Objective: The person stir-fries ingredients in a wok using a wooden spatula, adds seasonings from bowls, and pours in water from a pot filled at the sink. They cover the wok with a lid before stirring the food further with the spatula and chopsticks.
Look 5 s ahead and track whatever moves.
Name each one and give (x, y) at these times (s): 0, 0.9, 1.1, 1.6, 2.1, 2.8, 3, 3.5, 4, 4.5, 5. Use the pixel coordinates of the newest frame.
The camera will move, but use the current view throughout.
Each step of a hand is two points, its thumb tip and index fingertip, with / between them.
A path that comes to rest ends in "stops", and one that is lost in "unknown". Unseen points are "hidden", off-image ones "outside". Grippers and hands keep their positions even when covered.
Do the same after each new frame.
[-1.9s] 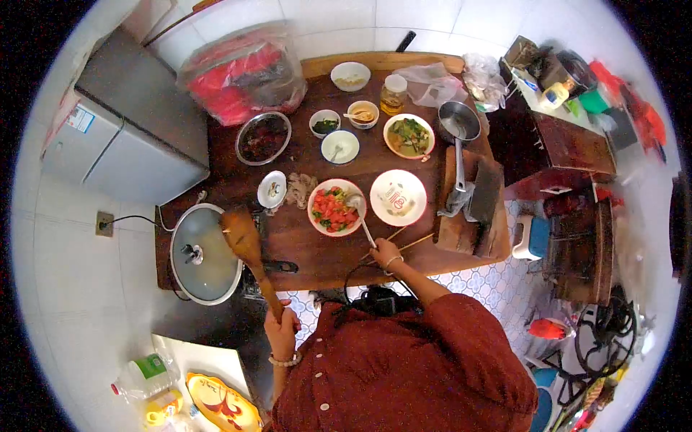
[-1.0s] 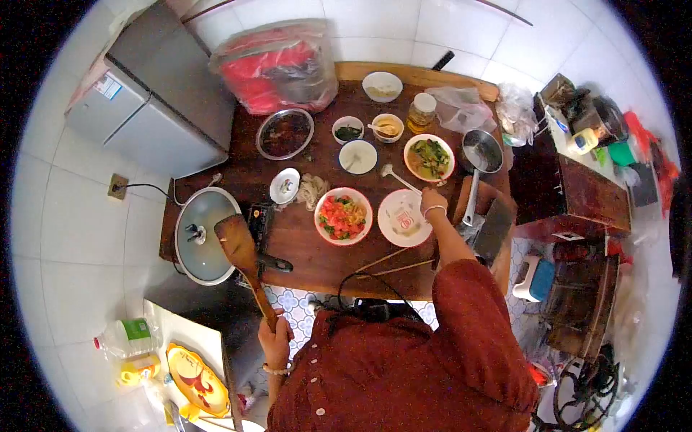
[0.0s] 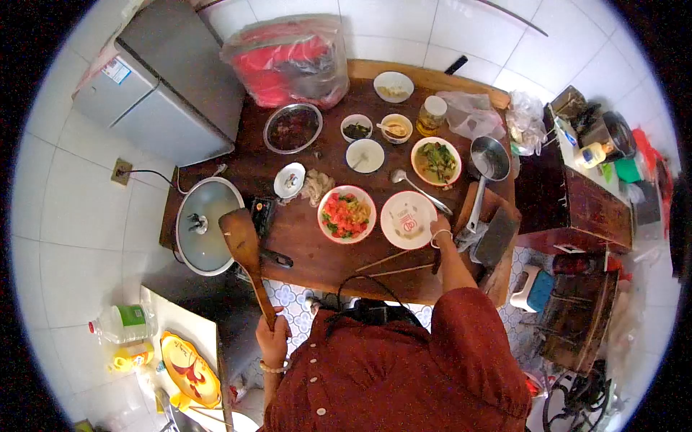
wooden spatula: (251, 264) (228, 279) (222, 289) (213, 297) (216, 290) (235, 286) (239, 284) (245, 322) (322, 366) (465, 352) (508, 303)
empty white bowl with red rim and print: (409, 220) (324, 261) (312, 266) (299, 257) stops
red-rimmed bowl for leafy greens: (436, 161) (436, 161) (436, 161) (436, 161) (436, 161) (435, 161) (435, 161) (413, 209) (477, 346) (550, 340) (547, 292)
left hand: (280, 317)/(282, 311) (265, 325)/(264, 319) (260, 332)/(260, 325) (253, 339)/(252, 333) (256, 335)/(255, 329) (266, 333)/(266, 328) (270, 333)/(270, 326) (277, 367)/(277, 359) (340, 404)/(341, 398) (460, 387)/(460, 381) (505, 347)/(503, 341)
right hand: (434, 220)/(437, 218) (344, 246)/(344, 233) (330, 251)/(332, 241) (320, 251)/(323, 247) (321, 260)/(320, 254) (439, 180)/(438, 180) (439, 179)/(442, 179) (420, 237)/(424, 223) (484, 367)/(487, 349) (550, 356)/(555, 343) (549, 307)/(550, 296)

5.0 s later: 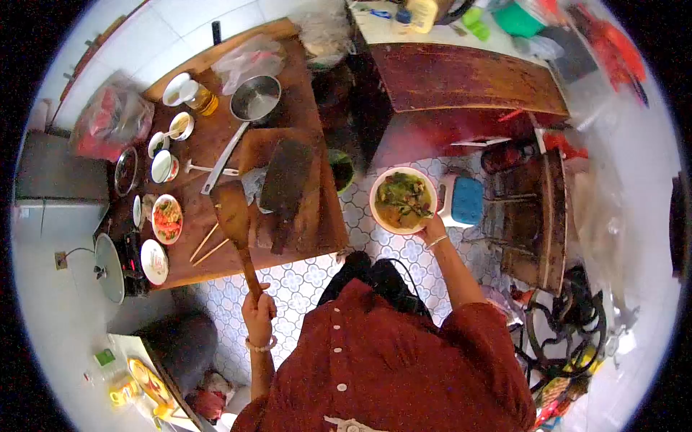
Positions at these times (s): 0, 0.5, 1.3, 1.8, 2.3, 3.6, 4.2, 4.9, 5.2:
wooden spatula: (240, 239) (236, 237) (241, 233) (248, 243) (249, 327) outside outside outside outside
red-rimmed bowl for leafy greens: (403, 200) (360, 172) (347, 163) (344, 157) (372, 161) outside outside outside outside
left hand: (264, 293)/(267, 286) (269, 277)/(269, 273) (285, 259)/(282, 257) (293, 269)/(289, 265) (302, 354)/(297, 346) outside outside outside outside
right hand: (419, 218)/(418, 203) (370, 177)/(369, 175) (352, 165)/(351, 161) (354, 162)/(353, 154) (392, 172)/(393, 161) outside outside (190, 431)/(191, 428) (193, 427)/(196, 424)

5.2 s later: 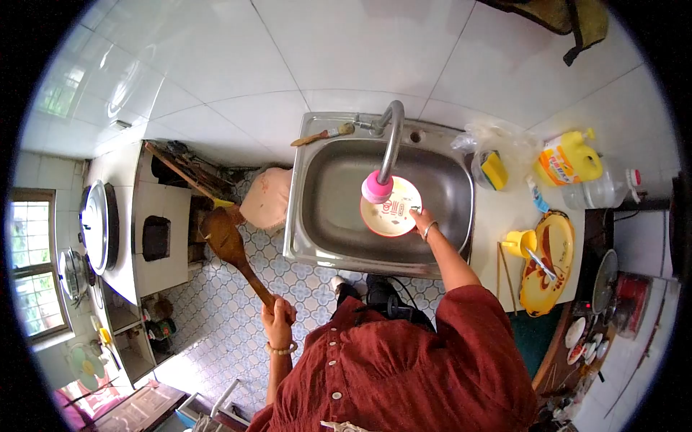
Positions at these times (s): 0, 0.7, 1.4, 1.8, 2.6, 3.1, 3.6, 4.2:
wooden spatula: (240, 260) (246, 266) (229, 292) (315, 296) (552, 373) (582, 345) (593, 306) (594, 306)
left hand: (278, 299)/(280, 304) (286, 309)/(288, 314) (272, 324)/(277, 332) (324, 343)/(325, 334) (520, 398)/(519, 394) (557, 372)/(556, 368) (575, 340)/(575, 335) (585, 339)/(583, 334)
right hand: (409, 209)/(409, 214) (405, 208)/(408, 211) (407, 208)/(412, 205) (442, 325)/(446, 309) (523, 407)/(525, 401) (561, 380)/(562, 374) (609, 326)/(613, 321) (616, 285)/(619, 279)

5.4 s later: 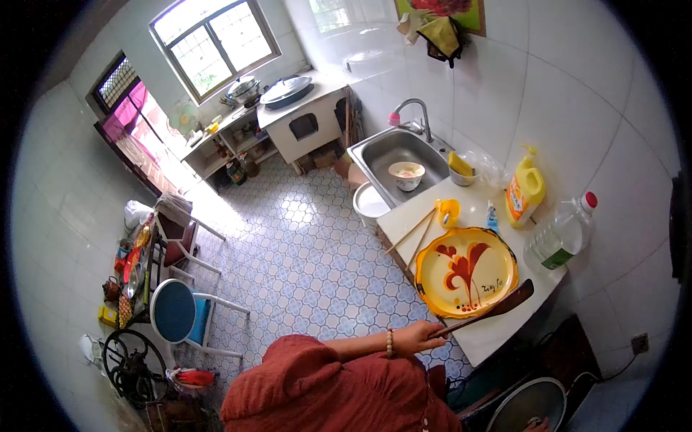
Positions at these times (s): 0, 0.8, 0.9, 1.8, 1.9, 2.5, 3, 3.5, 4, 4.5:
wooden spatula: (487, 310) (445, 262) (436, 256) (388, 236) (402, 232) (488, 365) (522, 408) (524, 425) (534, 421) (535, 419)
glass wok lid: (530, 410) (529, 367) (518, 341) (447, 284) (467, 269) (480, 272) stops
left hand: (443, 342)/(445, 338) (406, 305)/(411, 301) (400, 298)/(406, 294) (362, 263)/(367, 260) (368, 263)/(373, 261) (449, 346)/(453, 344) (517, 391)/(524, 401) (514, 411)/(519, 420) (538, 399)/(534, 420) (533, 399)/(533, 416)
right hand: (537, 422)/(547, 419) (541, 364)/(552, 353) (530, 339)/(539, 325) (466, 255)/(474, 240) (463, 258)/(476, 244) outside outside stops

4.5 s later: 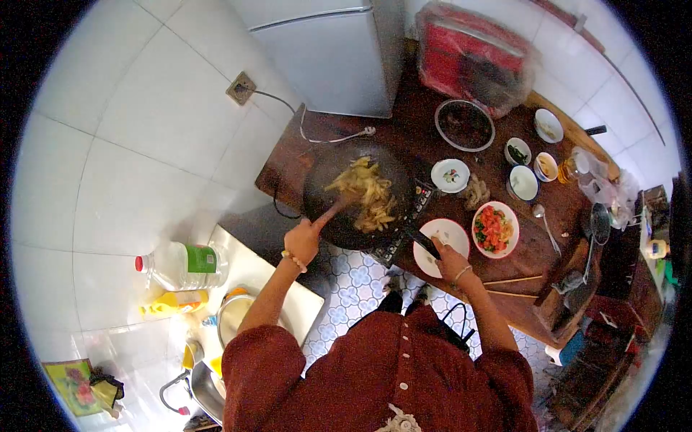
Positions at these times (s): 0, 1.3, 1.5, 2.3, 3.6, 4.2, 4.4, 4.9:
wooden spatula: (334, 208) (339, 201) (346, 197) (349, 210) (337, 205) (312, 227) (344, 213) (344, 208)
left hand: (313, 232)/(331, 215) (331, 221)/(337, 205) (332, 220)/(342, 203) (331, 235)/(344, 218) (334, 223)/(339, 207) (284, 241)/(304, 232) (324, 239)/(335, 225) (322, 227)/(341, 212)

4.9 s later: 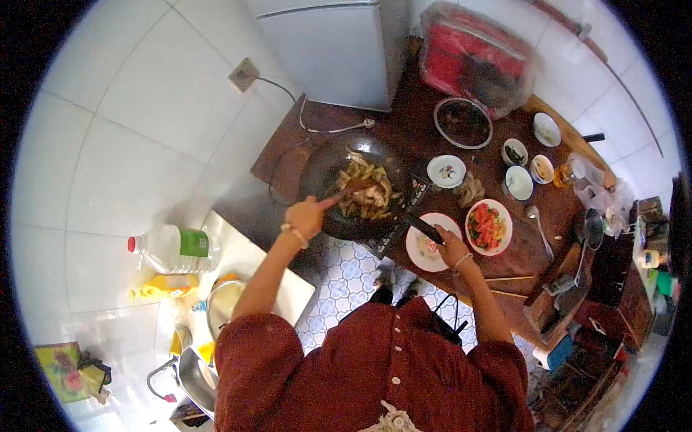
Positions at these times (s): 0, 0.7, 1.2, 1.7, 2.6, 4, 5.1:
wooden spatula: (339, 195) (341, 201) (319, 197) (336, 204) (317, 223) (344, 220) (340, 208)
pair of wooden chopsticks: (508, 286) (508, 286) (508, 286) (508, 286) (508, 286) (504, 285) (323, 232)
left hand: (316, 213)/(336, 200) (325, 230)/(333, 215) (296, 219)/(309, 209) (311, 229)/(322, 215) (284, 236)/(297, 230) (319, 247)/(335, 229) (321, 221)/(334, 230)
right hand: (437, 246)/(437, 224) (437, 246)/(436, 225) (437, 248)/(441, 224) (440, 247)/(439, 226) (448, 233)/(447, 213) (503, 286)/(504, 278) (472, 260)/(474, 238)

